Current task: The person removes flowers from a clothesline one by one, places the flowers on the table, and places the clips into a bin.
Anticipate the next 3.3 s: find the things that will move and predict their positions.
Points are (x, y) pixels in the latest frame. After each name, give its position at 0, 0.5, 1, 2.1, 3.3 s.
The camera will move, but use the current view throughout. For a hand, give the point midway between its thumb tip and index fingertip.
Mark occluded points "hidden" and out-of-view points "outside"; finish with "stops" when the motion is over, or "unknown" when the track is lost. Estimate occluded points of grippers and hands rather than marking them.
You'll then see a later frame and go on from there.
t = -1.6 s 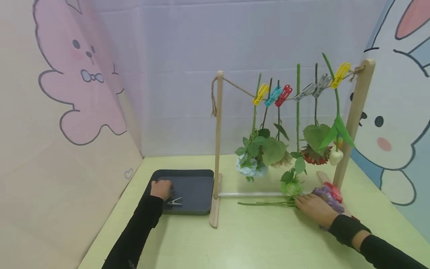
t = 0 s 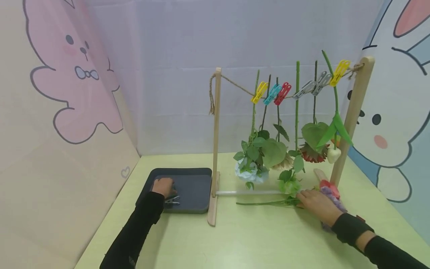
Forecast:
purple iris: (331, 199) (329, 221) (329, 221) hidden hidden
left hand: (175, 189) (178, 156) (186, 77) (270, 84) (265, 72)
right hand: (297, 202) (296, 184) (292, 154) (249, 123) (249, 129)

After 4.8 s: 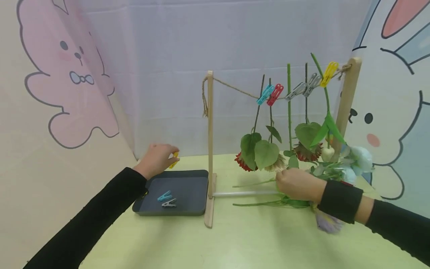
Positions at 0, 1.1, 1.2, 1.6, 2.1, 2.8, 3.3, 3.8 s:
yellow clothespin: (174, 159) hidden hidden hidden hidden (174, 191) stops
pale blue flower sprig: (329, 172) (315, 189) (315, 188) (313, 189) (311, 190) stops
left hand: (179, 157) (177, 184) (178, 184) (179, 189) (179, 191) (180, 183) (173, 105) unknown
right hand: (284, 186) (271, 197) stops

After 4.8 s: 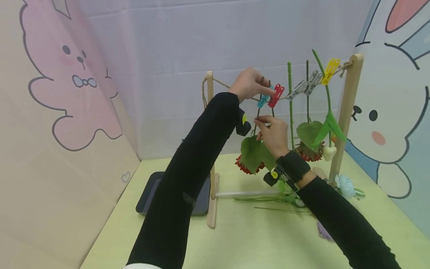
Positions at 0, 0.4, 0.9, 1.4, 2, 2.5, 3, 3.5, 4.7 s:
turquoise clothespin: (264, 99) (263, 91) (252, 78) (216, 79) (177, 133) (163, 168) hidden hidden (162, 195)
red sunflower: (251, 151) (249, 156) (259, 172) (296, 189) (339, 179) (318, 181) (313, 185) (317, 188) (314, 184)
left hand: (270, 93) (267, 79) (254, 64) (216, 72) (181, 132) (166, 173) (166, 188) (162, 194) (161, 197)
right hand: (254, 120) (251, 121) (248, 133) (258, 161) (281, 181) (274, 191) (270, 191) (272, 192) (272, 199)

